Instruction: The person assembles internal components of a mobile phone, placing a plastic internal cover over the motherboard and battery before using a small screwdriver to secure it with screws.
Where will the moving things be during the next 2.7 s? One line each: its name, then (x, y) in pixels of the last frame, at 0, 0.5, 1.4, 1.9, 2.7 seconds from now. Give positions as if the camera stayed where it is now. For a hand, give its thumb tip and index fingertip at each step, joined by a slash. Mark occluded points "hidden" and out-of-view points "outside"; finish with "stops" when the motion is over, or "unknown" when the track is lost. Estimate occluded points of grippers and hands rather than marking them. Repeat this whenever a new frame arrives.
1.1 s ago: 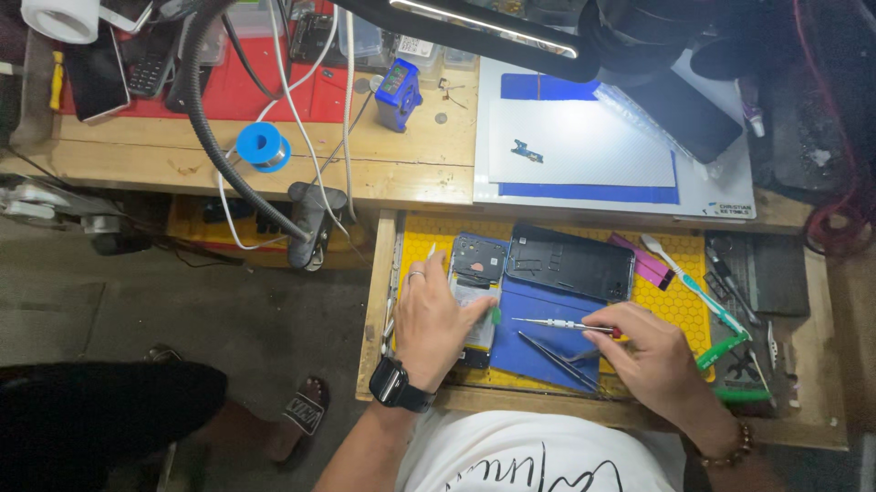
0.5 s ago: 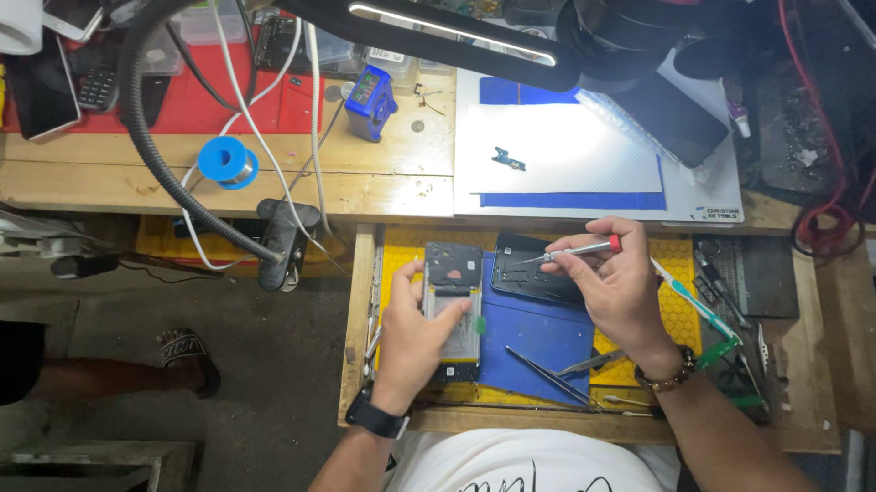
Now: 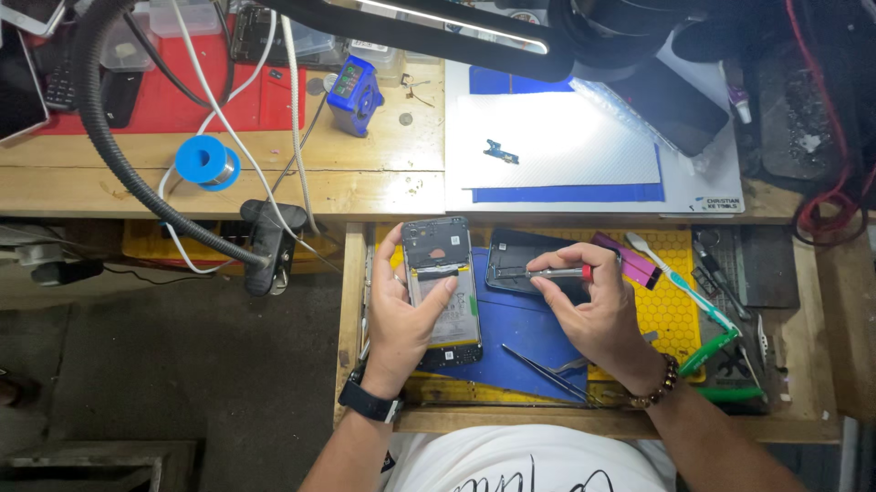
opened smartphone with exposed battery: (442, 291) (447, 305) (471, 320) stops
left hand: (451, 281)/(408, 227) (459, 293)/(441, 251) (484, 301)/(487, 294) (481, 301)/(482, 299) (495, 315)/(492, 310)
right hand: (539, 281)/(563, 251) (547, 275)/(572, 249) (546, 284)/(566, 246) (543, 296)/(569, 268) (543, 269)/(569, 247)

